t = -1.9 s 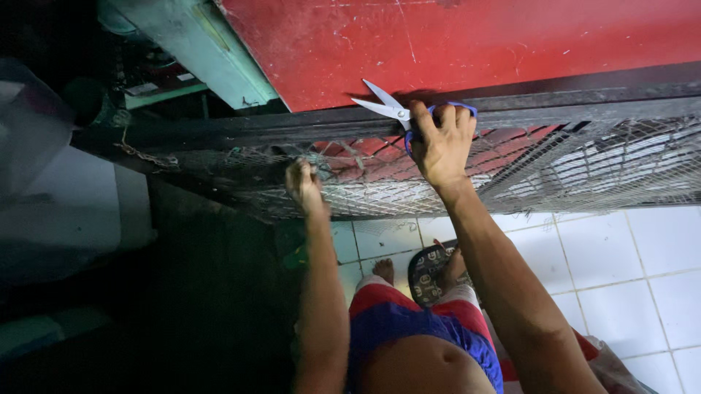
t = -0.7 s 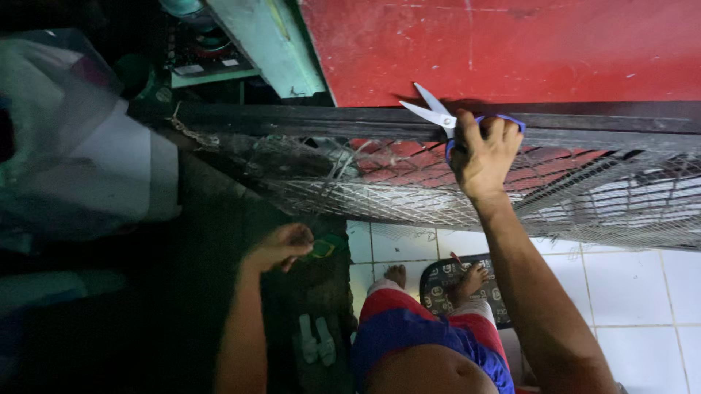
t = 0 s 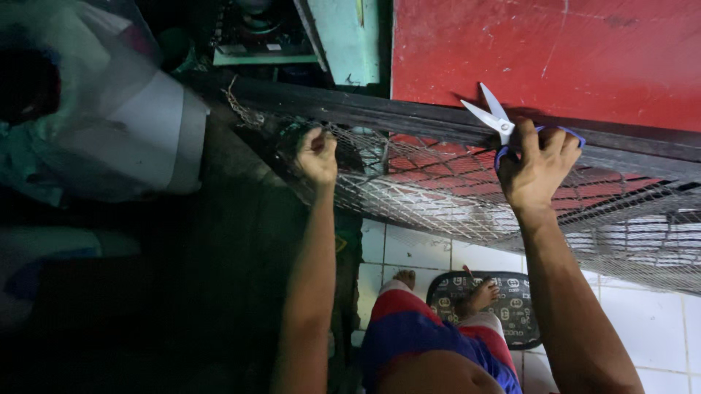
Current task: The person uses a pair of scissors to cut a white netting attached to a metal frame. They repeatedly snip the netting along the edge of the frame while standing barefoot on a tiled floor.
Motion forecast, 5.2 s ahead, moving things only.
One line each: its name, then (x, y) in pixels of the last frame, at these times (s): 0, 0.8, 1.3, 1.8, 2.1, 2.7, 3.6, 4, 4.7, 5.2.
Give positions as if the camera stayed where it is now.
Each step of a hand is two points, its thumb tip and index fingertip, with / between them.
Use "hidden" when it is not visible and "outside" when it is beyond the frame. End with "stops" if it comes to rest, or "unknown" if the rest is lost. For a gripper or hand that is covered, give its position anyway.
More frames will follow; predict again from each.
blue-handled scissors: (506, 129) (510, 128) (506, 130) (508, 129) (512, 133) (519, 139) (400, 152) (291, 118) (261, 107) (264, 111)
long grayish strip of netting: (324, 134) (339, 139) (385, 150) (301, 212) (245, 253) (114, 45) hidden hidden hidden hidden
knotted tangle of beige string: (240, 107) (240, 107) (240, 107) (240, 107) (240, 107) (240, 107) (233, 102) (229, 99) (227, 104) (223, 99)
left hand: (331, 127)/(321, 122) (327, 132)/(327, 137) (399, 152)/(398, 158) (361, 240)/(359, 234) (231, 240)/(234, 243) (137, 29)/(115, 9) (249, 98)/(240, 95) (246, 100)/(236, 88) (243, 102)/(235, 89) (239, 94)/(230, 87)
right hand: (514, 150)/(519, 123) (516, 152)/(522, 123) (516, 151)/(519, 122) (515, 153)/(522, 124) (514, 151)/(526, 130) (520, 160)/(533, 136) (394, 181)/(397, 148) (281, 109)/(289, 130) (244, 90)/(254, 119) (243, 112)/(262, 126)

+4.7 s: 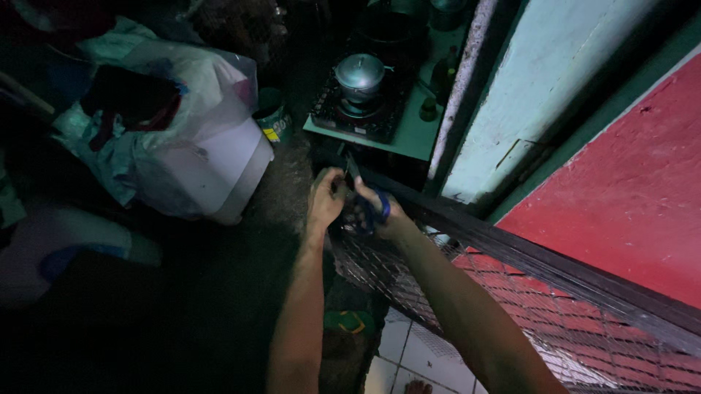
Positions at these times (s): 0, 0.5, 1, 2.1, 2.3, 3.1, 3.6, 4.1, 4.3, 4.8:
blue-handled scissors: (360, 190) (361, 193) (360, 178) (358, 186) (363, 185) (359, 177) (354, 177) (355, 178) (353, 175) (360, 191)
knotted tangle of beige string: (338, 183) (337, 178) (340, 168) (339, 166) (342, 166) (341, 164) (341, 162) (342, 165) (341, 162) (329, 170)
left hand: (344, 180)/(342, 168) (343, 173)/(339, 166) (343, 161)/(344, 155) (339, 163)/(342, 157) (339, 161)/(342, 155) (340, 157)/(344, 152) (341, 163)/(344, 156) (338, 168)/(345, 159) (337, 176)/(344, 160) (327, 166)/(330, 158)
right hand: (354, 173)/(348, 197) (345, 190)/(353, 205) (349, 169)/(355, 195) (355, 179)/(350, 188) (372, 182)/(361, 189) (357, 166)/(353, 181) (359, 164)/(346, 180) (358, 169)/(344, 194) (357, 162)/(343, 188) (354, 193)/(354, 201)

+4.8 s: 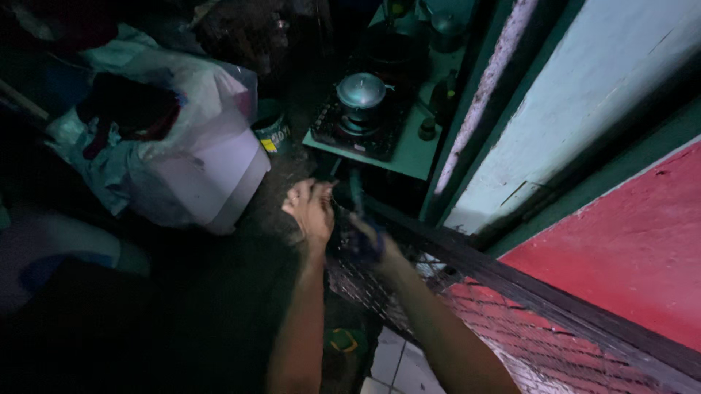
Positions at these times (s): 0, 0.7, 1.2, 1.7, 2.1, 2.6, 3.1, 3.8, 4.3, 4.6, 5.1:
blue-handled scissors: (360, 214) (414, 253) (476, 365) outside outside outside outside outside outside outside outside
knotted tangle of beige string: (330, 193) (251, 339) (279, 192) hidden hidden hidden hidden hidden hidden hidden hidden
left hand: (328, 189)/(331, 181) (249, 337)/(247, 336) (278, 206)/(271, 210) outside outside outside outside outside outside outside outside
right hand: (354, 217)/(353, 225) (402, 258)/(410, 271) outside outside outside outside outside outside outside outside outside

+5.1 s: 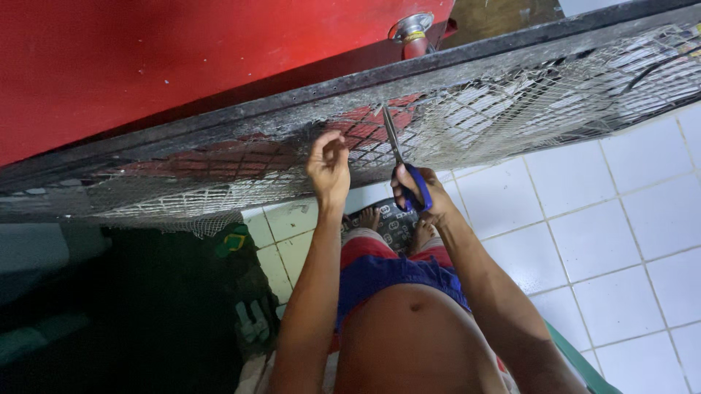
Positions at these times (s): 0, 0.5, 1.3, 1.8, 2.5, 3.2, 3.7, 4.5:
blue-handled scissors: (400, 160) (409, 155) (397, 163) (358, 175) (364, 165) (398, 217) (462, 220) (486, 124)
small scraps of white netting string: (378, 109) (378, 109) (378, 109) (378, 109) (378, 109) (333, 140) (405, 112) (425, 120)
left hand: (346, 136)/(340, 123) (347, 113)/(346, 104) (334, 126)/(343, 104) (293, 131)/(295, 113) (291, 129)/(294, 116) (339, 153)/(336, 145) (416, 111)/(415, 121) (430, 118)/(425, 119)
right hand: (397, 163)/(393, 180) (418, 153)/(412, 179) (398, 169)/(394, 188) (353, 183)/(360, 201) (358, 183)/(375, 181) (399, 238)/(413, 237) (448, 230)/(454, 240) (485, 146)/(522, 119)

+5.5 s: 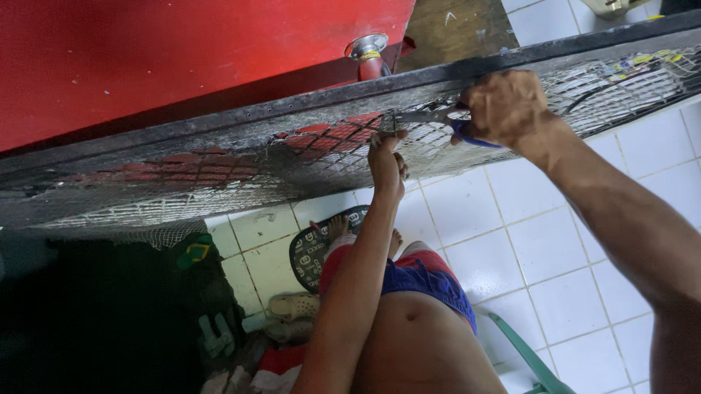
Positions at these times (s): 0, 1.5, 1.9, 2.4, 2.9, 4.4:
blue-handled scissors: (444, 117) (451, 183) (433, 161) (437, 152) (437, 148) (445, 212)
small scraps of white netting string: (386, 134) (368, 148) (378, 148) (364, 145) (388, 148) (344, 122)
left hand: (395, 137)/(395, 133) (374, 135)/(378, 147) (387, 155)/(384, 152) (369, 144)/(370, 147) (397, 148)/(397, 146) (353, 119)/(347, 115)
right hand: (446, 135)/(487, 122) (441, 195)/(451, 202) (425, 177)/(447, 183) (430, 170)/(452, 174) (431, 170)/(459, 158) (432, 226)/(444, 238)

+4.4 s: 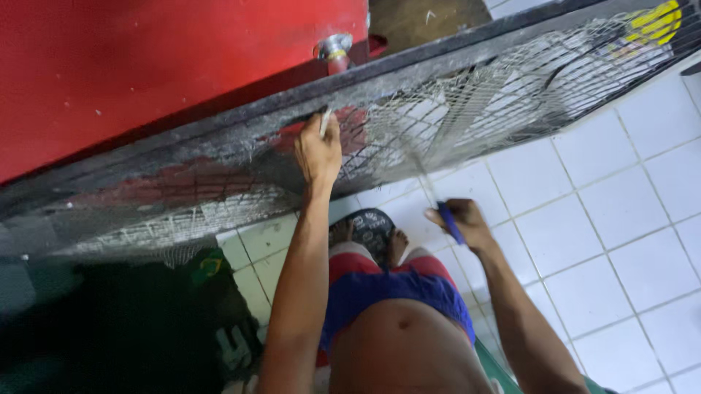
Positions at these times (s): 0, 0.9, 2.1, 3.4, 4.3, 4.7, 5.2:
blue-handled scissors: (435, 200) (414, 134) (450, 215) (425, 148) (414, 148) (416, 150) (413, 143)
small scraps of white netting string: (325, 121) (370, 135) (407, 110) (394, 117) (382, 120) (383, 179) (347, 209)
left hand: (334, 118)/(329, 115) (380, 130)/(373, 124) (410, 85)/(414, 94) (406, 105)/(406, 109) (398, 110)/(399, 113) (382, 161)/(387, 166) (349, 191)/(349, 191)
right hand: (423, 215)/(438, 227) (410, 156)/(440, 135) (432, 216)/(433, 228) (416, 157)/(420, 170) (412, 149)/(407, 172) (416, 153)/(407, 174) (429, 138)/(408, 166)

